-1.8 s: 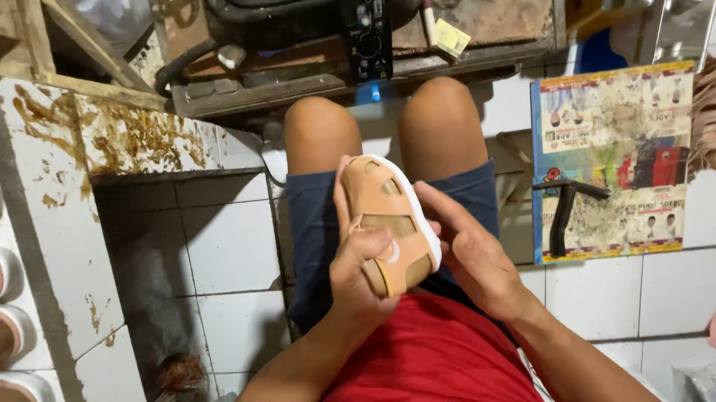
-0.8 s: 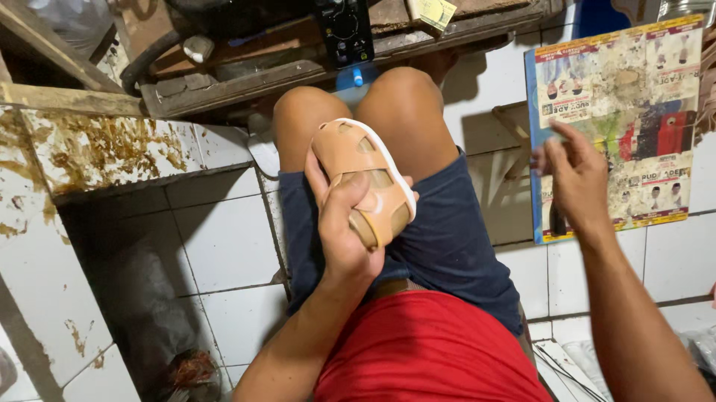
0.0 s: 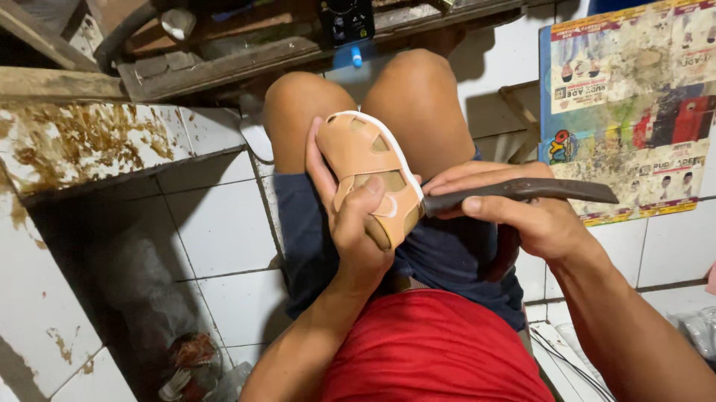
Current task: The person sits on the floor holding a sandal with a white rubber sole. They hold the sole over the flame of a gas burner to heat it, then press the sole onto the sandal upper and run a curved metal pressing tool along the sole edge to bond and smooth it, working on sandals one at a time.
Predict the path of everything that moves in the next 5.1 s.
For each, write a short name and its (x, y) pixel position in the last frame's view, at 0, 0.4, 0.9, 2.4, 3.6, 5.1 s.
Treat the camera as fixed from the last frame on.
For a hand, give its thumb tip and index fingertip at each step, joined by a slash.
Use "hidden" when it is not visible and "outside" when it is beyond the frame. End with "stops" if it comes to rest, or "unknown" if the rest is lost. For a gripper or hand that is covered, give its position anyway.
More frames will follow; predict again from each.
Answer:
tan sandal with white sole: (370, 176) (363, 169) (367, 171) (456, 209) (598, 94) (466, 156)
dark T-shaped metal pressing tool: (517, 195) (491, 185) (498, 189) (565, 190) stops
left hand: (368, 185)/(322, 118) (374, 187)/(316, 109) (379, 191)/(322, 114) (468, 204)/(438, 159) (420, 168)/(425, 144) (489, 221)/(473, 74)
right hand: (470, 204)/(441, 193) (447, 215)/(432, 200) (441, 201)/(428, 181) (439, 251)/(482, 228) (602, 89)/(581, 95) (482, 206)/(462, 185)

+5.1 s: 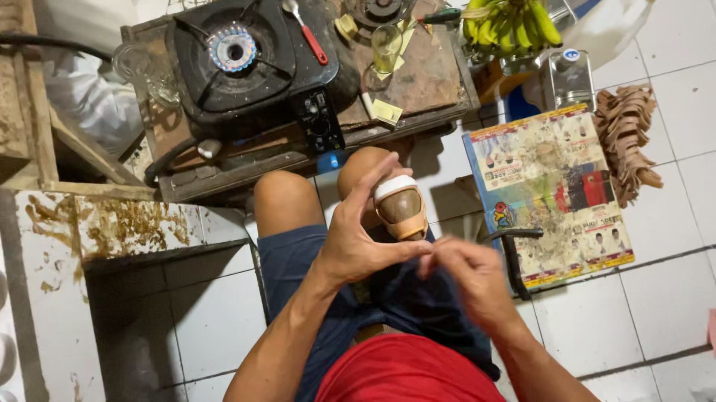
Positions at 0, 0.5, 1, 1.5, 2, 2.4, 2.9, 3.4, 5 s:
tan sandal with white sole: (401, 208) (402, 226) (412, 230) (386, 205) (383, 209) (403, 224) (396, 269) (379, 274) outside
left hand: (426, 253)/(395, 158) (424, 263)/(413, 195) (339, 194)/(337, 156) (347, 185)/(398, 184) (342, 189)/(385, 185) (379, 231)/(364, 179) (386, 275)/(386, 227) (365, 267)/(366, 236) outside
right hand: (434, 255)/(419, 243) (402, 269)/(400, 174) (391, 283)/(415, 225) (388, 259)/(457, 174) (385, 261)/(401, 198) (440, 276)/(434, 193) (428, 331)/(413, 239) (418, 321)/(392, 245) unknown

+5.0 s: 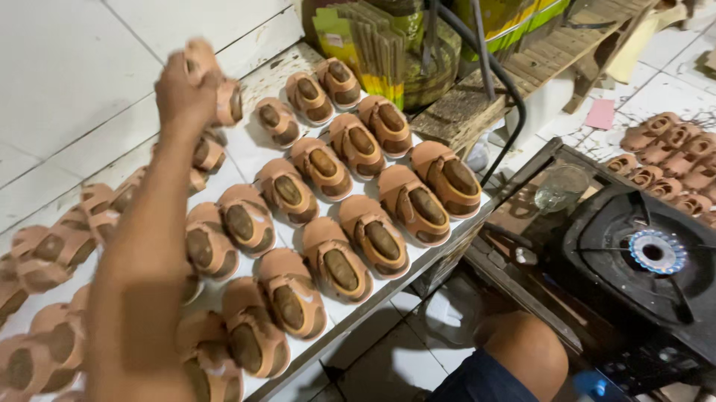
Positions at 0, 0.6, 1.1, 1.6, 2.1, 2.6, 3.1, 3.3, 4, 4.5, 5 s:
tan sandal upper on a shoe last: (213, 84) outside outside outside outside outside outside outside outside outside (692, 321)
white rubber sole: hidden hidden hidden hidden hidden hidden (524, 254) (641, 227) (656, 231) (658, 231) (646, 240)
left hand: (223, 70)/(196, 49) (437, 367)/(435, 329) (470, 328)/(463, 314) (436, 334)/(428, 326) (431, 341)/(423, 337) (433, 324)/(429, 327) (524, 265)/(532, 247) (626, 243)/(642, 204) (675, 241)/(644, 178) (649, 243)/(652, 197) (648, 253)/(626, 198)

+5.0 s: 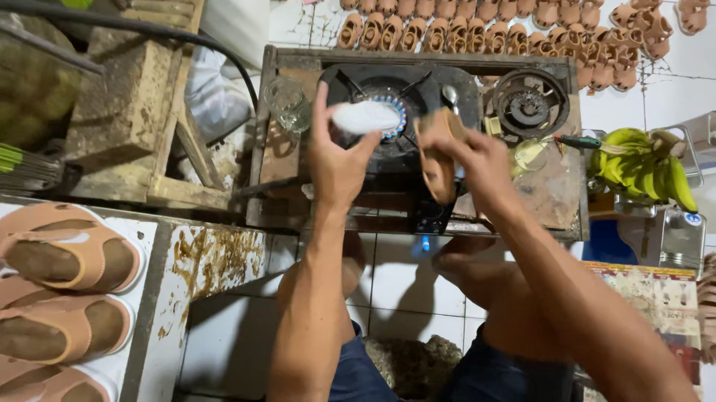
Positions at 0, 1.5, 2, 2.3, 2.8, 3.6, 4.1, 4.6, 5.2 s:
tan sandal upper on a shoe last: (439, 154) (410, 143) (471, 302) (487, 313) (493, 357) (468, 365) outside outside outside
white rubber sole: (366, 117) (330, 120) (385, 107) (356, 220) (424, 319) (444, 325) (444, 371) (441, 378) (443, 381)
left hand: (374, 129)/(328, 88) (333, 125)/(326, 97) (401, 121)/(380, 85) (368, 218)/(369, 186) (381, 299)/(416, 257) (422, 346)/(444, 304) (413, 396)/(443, 349) outside/(439, 359) outside/(445, 374)
right hand: (443, 142)/(438, 140) (401, 142)/(413, 121) (497, 282)/(457, 269) (518, 299)/(469, 278) (493, 367)/(491, 313) (442, 394)/(498, 342) outside/(500, 401) outside/(490, 401) outside/(494, 388)

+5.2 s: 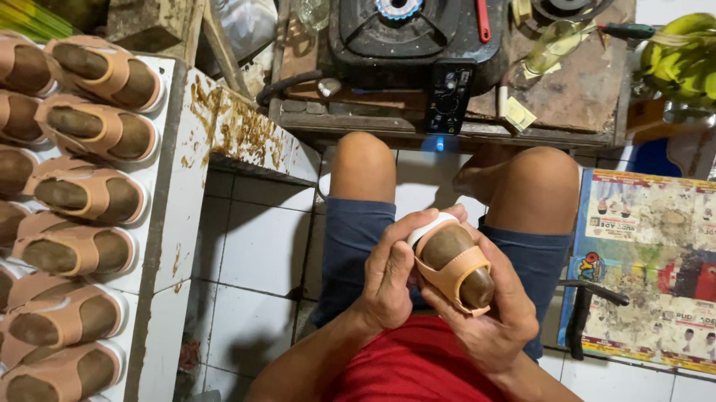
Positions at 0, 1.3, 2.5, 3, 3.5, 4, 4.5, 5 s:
tan sandal upper on a shoe last: (455, 266) (493, 300) (454, 336) (449, 321) (429, 182) (469, 158) (467, 204) (436, 257)
white rubber sole: (430, 227) (477, 264) (452, 291) (454, 276) (456, 201) (461, 174) (462, 223) (466, 248)
left hand: (399, 247)/(430, 215) (432, 316)/(466, 256) (421, 296)/(448, 299) (442, 311)/(448, 276) (456, 225)/(447, 160) (479, 188)/(477, 143) (474, 227)/(472, 191) (423, 233)/(439, 200)
right hand: (425, 287)/(479, 236) (499, 317)/(511, 258) (462, 332)/(478, 297) (465, 328)/(471, 268) (443, 271)/(477, 220) (483, 189)/(499, 164) (486, 234)/(452, 239) (450, 307)/(471, 243)

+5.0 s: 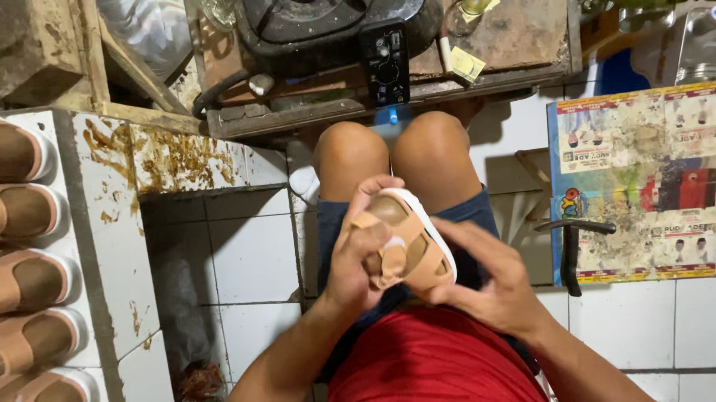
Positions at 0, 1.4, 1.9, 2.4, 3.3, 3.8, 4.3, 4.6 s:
dark T-shaped metal pressing tool: (572, 238) (572, 238) (572, 238) (566, 235) (515, 205) (519, 237) (517, 261) (514, 263)
tan sandal upper on a shoe last: (403, 246) (426, 245) (477, 256) (402, 229) (410, 236) (407, 226) (405, 223) (402, 218)
white rubber sole: (431, 229) (428, 213) (461, 213) (427, 216) (433, 223) (429, 213) (429, 209) (425, 201)
left hand: (380, 227)/(394, 185) (459, 276)/(436, 208) (450, 249)/(447, 210) (371, 197)/(390, 172) (405, 221)/(417, 190) (397, 206)/(408, 175) (378, 191)/(389, 167) (353, 184)/(374, 168)
right hand: (430, 292)/(437, 221) (443, 311)/(460, 223) (481, 284)/(478, 206) (548, 225)/(569, 201) (468, 227)/(451, 212) (477, 247)/(459, 231) (489, 256)/(462, 244) (493, 255)/(464, 235)

